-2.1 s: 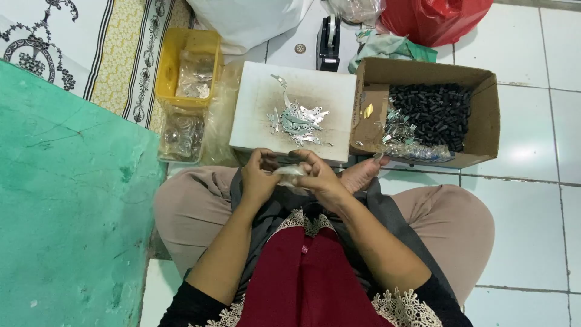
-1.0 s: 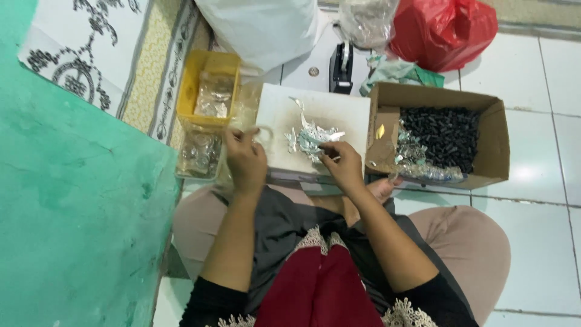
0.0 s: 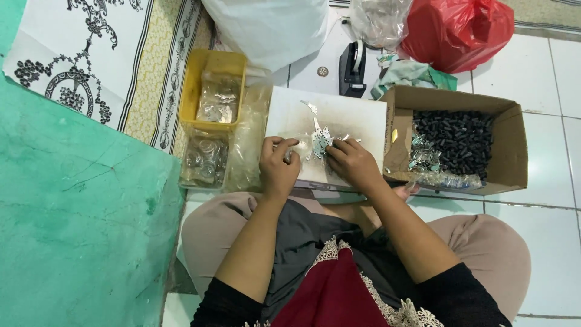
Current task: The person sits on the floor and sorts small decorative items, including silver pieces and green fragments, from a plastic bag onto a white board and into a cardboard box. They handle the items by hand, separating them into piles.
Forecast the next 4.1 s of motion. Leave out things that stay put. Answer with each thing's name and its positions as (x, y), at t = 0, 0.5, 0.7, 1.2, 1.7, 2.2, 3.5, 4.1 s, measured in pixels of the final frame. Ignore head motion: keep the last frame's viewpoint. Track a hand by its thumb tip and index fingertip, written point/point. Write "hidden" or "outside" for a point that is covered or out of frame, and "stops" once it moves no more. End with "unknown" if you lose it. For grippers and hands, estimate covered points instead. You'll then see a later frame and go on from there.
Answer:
perforated silver metal piece: hidden hidden hidden (327, 131) (301, 137) (299, 140) (300, 146) hidden
left hand: (288, 154)/(296, 145) (289, 151)/(294, 142) (291, 151)/(294, 142) (297, 152)/(295, 141) (295, 150)/(289, 134) (298, 149)/(291, 131) (299, 151)/(296, 137) (304, 152)/(297, 136)
right hand: (329, 156)/(324, 148) (339, 149)/(336, 144) (342, 142)/(339, 136) (338, 130)/(338, 121) (307, 141)/(302, 134) (309, 143)/(302, 138) (340, 150)/(337, 141) (333, 128)/(336, 118)

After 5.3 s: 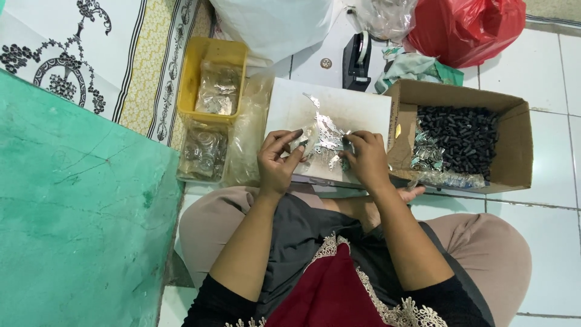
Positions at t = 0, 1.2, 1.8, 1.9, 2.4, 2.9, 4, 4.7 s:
small clear plastic bag: (302, 143) (297, 143) (284, 134) (284, 134) (289, 136) (290, 139) (291, 139) (291, 134)
perforated silver metal piece: (346, 144) (305, 139) hidden hidden hidden hidden hidden hidden
left hand: (302, 147)/(298, 131) (301, 145)/(293, 128) (284, 141)/(276, 124) (283, 141)/(276, 124) (288, 142)/(281, 126) stops
right hand: (345, 152)/(346, 137) (305, 130)/(314, 112) (317, 123)/(315, 109) (316, 140)/(314, 124) (325, 146)/(320, 139) (330, 137)/(326, 126) (319, 100)/(320, 87) (310, 105)/(312, 86)

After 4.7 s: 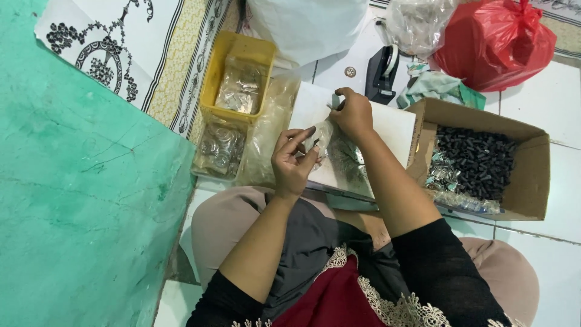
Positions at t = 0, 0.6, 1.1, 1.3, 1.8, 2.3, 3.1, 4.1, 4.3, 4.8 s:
small clear plastic bag: (320, 140) (314, 144) (315, 140) (316, 140) (316, 140) (315, 140) (317, 139) (318, 138) (316, 142) (334, 144)
curved silver metal piece: (335, 102) (319, 134) hidden hidden hidden hidden hidden hidden hidden hidden
perforated silver metal piece: hidden hidden hidden hidden hidden hidden hidden (338, 123) (320, 133) hidden
left hand: (317, 148)/(310, 130) (315, 146)/(308, 126) (315, 145)/(306, 126) (315, 145)/(305, 125) (315, 146)/(306, 126) (316, 146)/(307, 127) (316, 146)/(306, 126) (317, 147)/(308, 126) (315, 146)/(307, 126) (330, 155)/(325, 133)
right hand: (335, 112)/(339, 93) (323, 133)/(322, 123) (328, 152)/(324, 140) (329, 153)/(327, 146) (338, 148)/(330, 135) (332, 131)/(348, 103) (333, 146)/(331, 134) (339, 123)/(352, 111) (323, 135)/(327, 127) (348, 145)/(351, 125)

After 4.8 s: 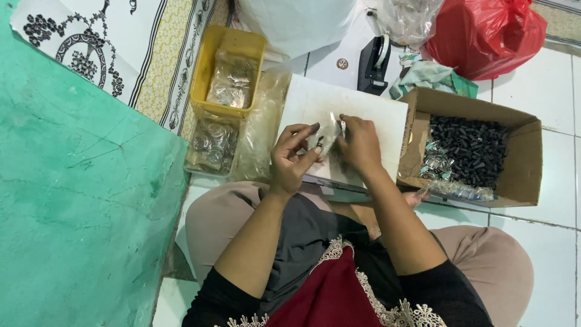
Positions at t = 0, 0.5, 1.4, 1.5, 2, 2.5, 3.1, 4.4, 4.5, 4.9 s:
slender silver metal piece: hidden hidden (350, 121) (337, 125) hidden hidden hidden hidden hidden hidden
right hand: (340, 139)/(343, 118) (340, 138)/(339, 121) (354, 110)/(385, 80) (345, 116)/(376, 81) (338, 122)/(346, 101) (335, 136)/(333, 121) (350, 121)/(362, 95) (348, 156)/(342, 143) (349, 153)/(344, 143) (350, 151)/(345, 134)

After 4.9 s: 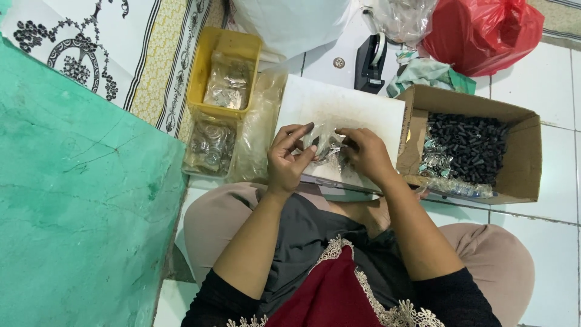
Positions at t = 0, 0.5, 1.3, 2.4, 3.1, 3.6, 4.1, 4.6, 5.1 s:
silver-green metal piece: hidden hidden (361, 144) (368, 116) (320, 139) hidden hidden hidden hidden
right hand: (347, 149)/(341, 132) (350, 127)/(356, 107) (355, 155)/(366, 132) (360, 127)/(374, 101) (322, 137)/(332, 110) (355, 148)/(353, 130) (359, 149)/(355, 132) (356, 150)/(350, 129) (357, 137)/(360, 125)

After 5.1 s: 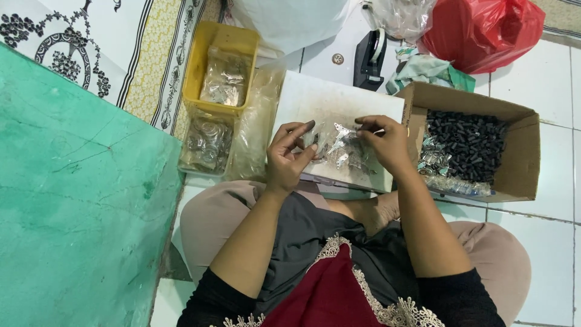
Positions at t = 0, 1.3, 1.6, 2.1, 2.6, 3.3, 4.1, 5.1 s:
perforated silver metal piece: hidden (344, 160) (344, 160) hidden hidden hidden (315, 131) hidden
right hand: (356, 133)/(359, 122) (350, 183)/(348, 172) (358, 174)/(351, 165) (338, 182)/(332, 162) (343, 179)/(337, 166) (349, 172)/(343, 165) (319, 133)/(329, 104) (344, 119)/(354, 90)

